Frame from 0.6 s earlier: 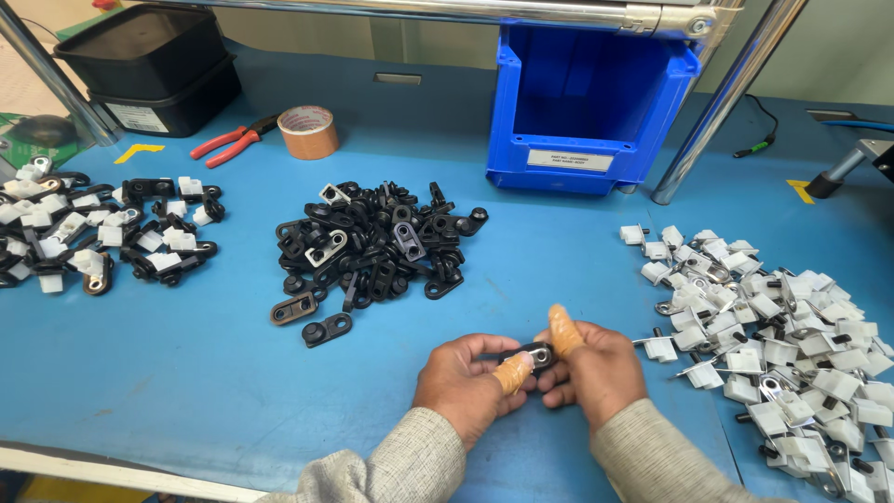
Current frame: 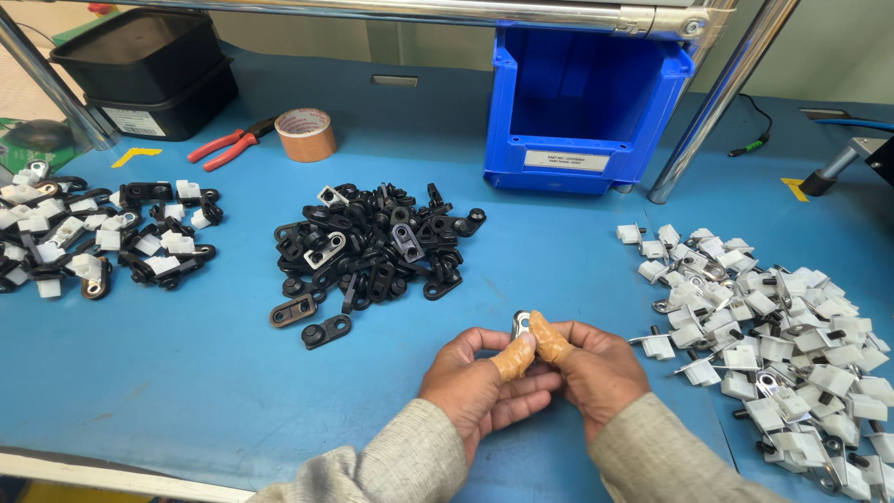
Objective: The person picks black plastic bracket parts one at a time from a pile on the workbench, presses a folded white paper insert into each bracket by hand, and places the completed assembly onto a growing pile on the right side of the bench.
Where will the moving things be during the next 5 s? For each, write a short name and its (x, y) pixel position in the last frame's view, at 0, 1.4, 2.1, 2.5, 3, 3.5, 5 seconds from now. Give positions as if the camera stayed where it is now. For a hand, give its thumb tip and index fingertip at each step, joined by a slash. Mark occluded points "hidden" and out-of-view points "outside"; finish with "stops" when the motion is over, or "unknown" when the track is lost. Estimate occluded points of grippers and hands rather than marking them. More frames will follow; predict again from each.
black bracket with white insert: (524, 330) (527, 351) (530, 348) (501, 345) (245, 251) hidden hidden
black oblong plastic bracket: (293, 312) (293, 312) (293, 312) (293, 312) (293, 312) (293, 312) (523, 364)
white insert with metal tab: (657, 347) (657, 347) (657, 347) (657, 347) (649, 338) (620, 351) (542, 338)
left hand: (527, 330)/(520, 345) (535, 358)/(522, 366) (522, 352)/(520, 355) (497, 365)/(494, 344) (233, 270)/(221, 250) (277, 293)/(264, 275) (511, 342)/(496, 351)
right hand: (539, 334)/(531, 338) (538, 315)/(531, 338) (554, 363)/(550, 309) (531, 348)/(521, 338) (643, 357)/(643, 341) (604, 343)/(609, 333) (541, 356)/(550, 326)

